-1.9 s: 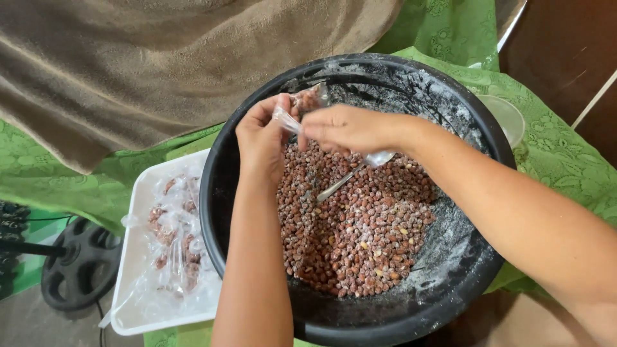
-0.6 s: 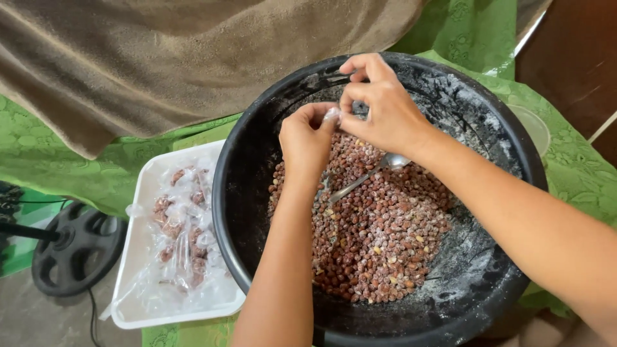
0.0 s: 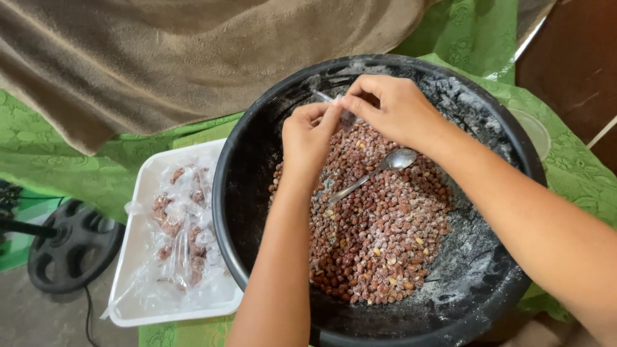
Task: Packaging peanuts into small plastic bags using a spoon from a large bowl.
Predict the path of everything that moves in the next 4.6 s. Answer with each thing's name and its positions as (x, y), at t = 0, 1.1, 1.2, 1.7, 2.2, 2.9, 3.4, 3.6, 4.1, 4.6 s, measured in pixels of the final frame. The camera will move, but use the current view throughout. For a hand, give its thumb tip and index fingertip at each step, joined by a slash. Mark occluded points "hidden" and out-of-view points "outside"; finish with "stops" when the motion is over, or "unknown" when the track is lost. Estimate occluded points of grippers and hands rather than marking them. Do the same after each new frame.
small knotted plastic bag of peanuts: (344, 114) hidden hidden (158, 218) stops
narrow clear plastic bag: hidden hidden hidden hidden (525, 112) (335, 94) (327, 148) (326, 179) (338, 129) (315, 98)
left hand: (343, 104)/(344, 108) (152, 176)/(140, 177) (180, 169)/(168, 162) (350, 167)/(336, 162) (364, 148)/(351, 144) (311, 90)/(321, 84) (280, 77)/(285, 75) (293, 80)/(303, 86) (329, 106)/(334, 101) (273, 106)/(260, 95)
right hand: (347, 101)/(348, 107) (531, 5)/outside (541, 23)/(534, 21) (516, 135)/(496, 129) (514, 101)/(506, 99) (357, 100)/(352, 87) (355, 142)/(356, 138) (351, 138)/(353, 139) (336, 109)/(341, 99) (365, 80)/(360, 84)

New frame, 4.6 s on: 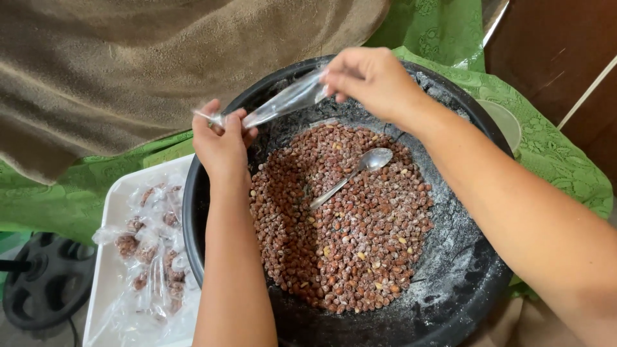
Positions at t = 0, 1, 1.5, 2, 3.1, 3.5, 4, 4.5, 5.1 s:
narrow clear plastic bag: (280, 104) (292, 125) (288, 135) (287, 132) (288, 134) (280, 117) (294, 137) (289, 155) (290, 159)
metal spoon: (354, 173) (354, 173) (349, 142) (344, 106) (314, 184) (314, 164) (364, 65) stops
left hand: (238, 116)/(223, 104) (291, 107)/(291, 109) (281, 101)/(281, 107) (277, 101)/(278, 104) (287, 108)/(289, 110) (274, 107)/(283, 117) (291, 110)/(295, 139) (295, 112)/(307, 133) (299, 111)/(312, 132)
right hand: (329, 82)/(323, 86) (317, 135)/(315, 136) (335, 186)/(333, 187) (333, 79)/(336, 97) (312, 168)/(312, 181) (310, 125)/(309, 145) (384, 11)/(373, 34) (389, 3)/(377, 31) (386, 4)/(374, 30)

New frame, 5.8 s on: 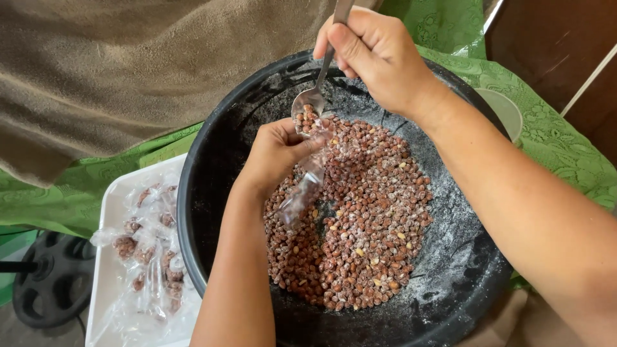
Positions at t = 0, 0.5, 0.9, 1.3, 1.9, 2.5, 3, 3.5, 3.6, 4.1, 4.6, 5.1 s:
narrow clear plastic bag: (308, 178) (303, 172) (295, 166) (296, 166) (290, 166) (290, 158) (298, 172) (310, 178) stops
metal spoon: (324, 69) (321, 68) (334, 51) (323, 63) (336, 56) (331, 202) (340, 95) (354, 66) (352, 66) (349, 65) (344, 66) (354, 60)
left hand: (325, 143)/(327, 137) (317, 132)/(316, 126) (305, 128)/(303, 117) (308, 129)/(305, 116) (293, 117)/(289, 101) (287, 110)/(278, 92) (300, 143)/(303, 129) (310, 146)/(315, 147) (311, 149)/(318, 144) (313, 150)/(319, 140) (315, 145)/(323, 136) (311, 139)/(315, 137)
right hand: (333, 28)/(320, 56) (340, 21)/(325, 50) (358, 1)/(339, 29) (336, 23)/(324, 49) (361, 1)/(343, 31) (310, 175)/(317, 191) (334, 62)/(333, 76) (366, 8)/(354, 37) (366, 6)/(353, 35) (362, 1)/(353, 33) outside/(350, 33) outside/(364, 22)

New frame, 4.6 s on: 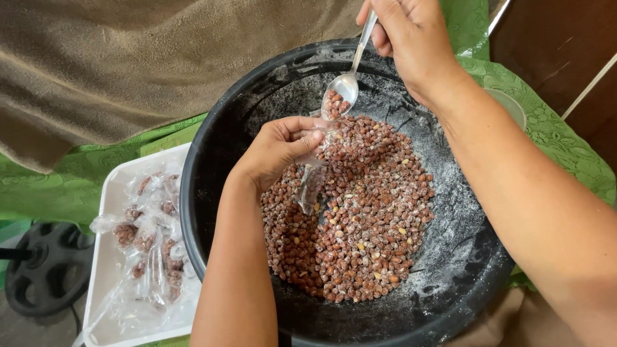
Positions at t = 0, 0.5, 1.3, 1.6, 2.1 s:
narrow clear plastic bag: (313, 171) (316, 169) (321, 169) (320, 160) (317, 160)
metal spoon: (357, 60) (366, 54) (337, 65) (355, 39) (313, 89)
left hand: (323, 139)/(331, 130) (318, 133)/(323, 131) (327, 142)/(329, 133) (321, 130)/(323, 108) (321, 124)/(320, 104)
right hand: outside/(364, 27) outside/(378, 16) (360, 15)/(340, 42) outside/(356, 14) (312, 103)/(307, 94)

